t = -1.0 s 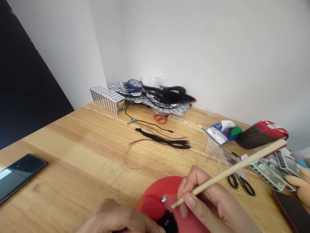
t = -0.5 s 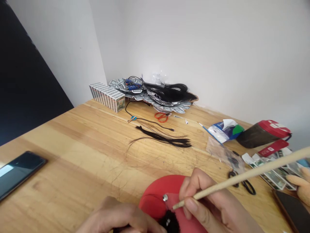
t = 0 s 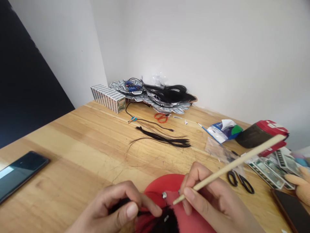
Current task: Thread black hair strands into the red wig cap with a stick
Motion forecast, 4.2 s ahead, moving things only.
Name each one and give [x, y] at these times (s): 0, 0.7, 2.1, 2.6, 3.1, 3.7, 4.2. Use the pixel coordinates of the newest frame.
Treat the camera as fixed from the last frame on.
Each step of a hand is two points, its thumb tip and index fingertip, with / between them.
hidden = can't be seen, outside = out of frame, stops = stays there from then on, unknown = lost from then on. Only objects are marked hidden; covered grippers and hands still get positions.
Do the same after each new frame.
wooden hook stick: [229, 168] [241, 182] [233, 181] [222, 173] [232, 181] [219, 175] [211, 171]
thin lock of black hair strands: [132, 210] [125, 190] [125, 189] [129, 186] [123, 194] [128, 187] [122, 187]
left hand: [138, 198]/[140, 211] [127, 178]/[126, 194] [129, 177]/[126, 191] [133, 174]/[129, 188] [127, 183]/[123, 195] [132, 178]/[131, 193] [138, 180]/[139, 198]
right hand: [181, 183]/[185, 203] [178, 191]/[186, 208] [178, 190]/[184, 207] [179, 184]/[186, 208] [175, 189]/[179, 207] [179, 189]/[185, 211] [180, 186]/[188, 208]

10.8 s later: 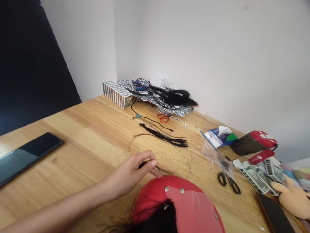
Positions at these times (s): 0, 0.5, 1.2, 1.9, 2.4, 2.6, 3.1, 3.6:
wooden hook stick: hidden hidden [242, 167] [235, 158] [233, 160] [244, 162] [220, 177] [236, 176]
thin lock of black hair strands: [144, 164] [138, 153] [196, 141] [198, 141] [195, 142] [198, 144] [197, 148] [197, 148]
left hand: [159, 160]/[153, 170] [152, 145]/[149, 156] [199, 143]/[204, 145] [197, 145]/[202, 142] [199, 140]/[194, 142] [191, 146]/[201, 144] [204, 141]/[195, 132] [195, 148]/[188, 158]

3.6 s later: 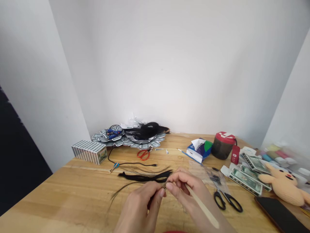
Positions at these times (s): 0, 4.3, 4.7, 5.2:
wooden hook stick: [200, 203] hidden outside [197, 219]
thin lock of black hair strands: [164, 186] hidden outside outside

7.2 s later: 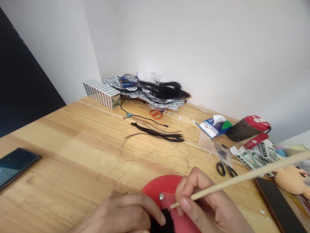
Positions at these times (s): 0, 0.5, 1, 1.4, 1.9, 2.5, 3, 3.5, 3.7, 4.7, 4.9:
wooden hook stick: [240, 179] [239, 183] [238, 187] [241, 184] [243, 190] [230, 174] [226, 172] [230, 171] [228, 171] [245, 189] [244, 191]
thin lock of black hair strands: hidden hidden [132, 206] [140, 193] [140, 195] [144, 200] [144, 205] [132, 203] [132, 203] [139, 210] [138, 218]

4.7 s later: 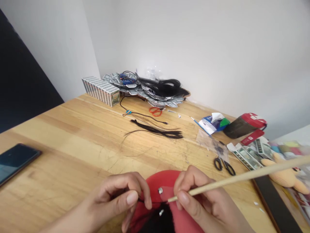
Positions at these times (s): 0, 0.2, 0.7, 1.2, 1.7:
wooden hook stick: [239, 178] [239, 181] [237, 181] [232, 170] [212, 164]
thin lock of black hair strands: [139, 200] [139, 207] [138, 197] [139, 195] [134, 195]
left hand: [139, 193]/[141, 214] [137, 199]/[136, 225] [135, 191]/[136, 210] [136, 188]/[141, 206] [146, 194]/[150, 213]
right hand: [178, 186]/[180, 206] [177, 188]/[180, 208] [174, 187]/[176, 204] [174, 187]/[180, 202] [172, 181]/[182, 203]

